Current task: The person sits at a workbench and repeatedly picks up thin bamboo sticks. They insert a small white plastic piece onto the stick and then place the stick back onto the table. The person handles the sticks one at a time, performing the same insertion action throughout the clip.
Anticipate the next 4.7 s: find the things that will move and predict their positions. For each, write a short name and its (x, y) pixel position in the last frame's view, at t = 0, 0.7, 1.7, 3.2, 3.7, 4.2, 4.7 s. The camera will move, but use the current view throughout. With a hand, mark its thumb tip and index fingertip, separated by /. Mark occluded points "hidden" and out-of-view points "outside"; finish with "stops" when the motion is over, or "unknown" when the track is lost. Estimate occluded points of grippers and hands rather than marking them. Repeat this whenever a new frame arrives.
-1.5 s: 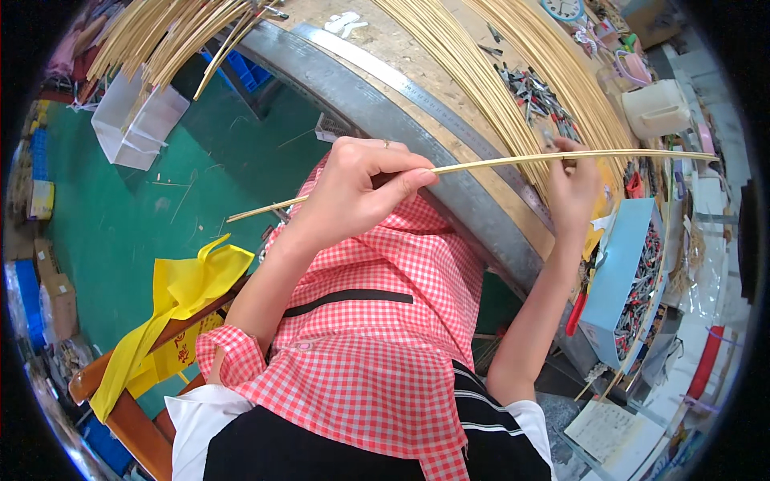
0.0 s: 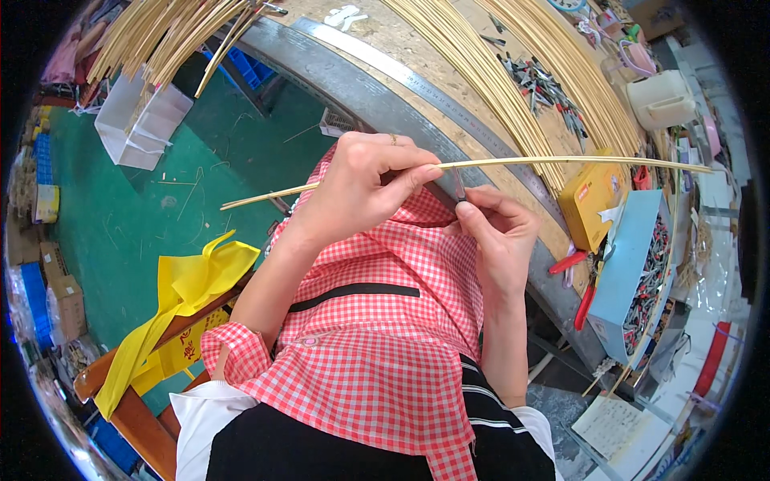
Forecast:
thin bundle of bamboo sticks: (469, 164) (481, 199) (480, 208) (420, 172) (434, 189) (438, 212) (466, 185)
small metal clip: (458, 186) (440, 225) hidden hidden hidden hidden (501, 209)
small metal clip: hidden hidden hidden (498, 186) (476, 200) (482, 236) (640, 255)
small metal clip: (280, 204) hidden hidden (308, 191) (326, 197) (299, 182) (285, 174)
left hand: (431, 172)/(433, 164) (443, 191)/(452, 174) (438, 213)/(446, 201) (437, 177)/(437, 171) (450, 193)/(451, 185) (456, 218)/(458, 215) (260, 74)/(276, 64)
right hand: (461, 207)/(462, 194) (503, 196)/(498, 187) (556, 211)/(549, 200) (499, 192)/(492, 165) (471, 205)/(463, 182) (508, 225)/(511, 204) (656, 256)/(650, 244)

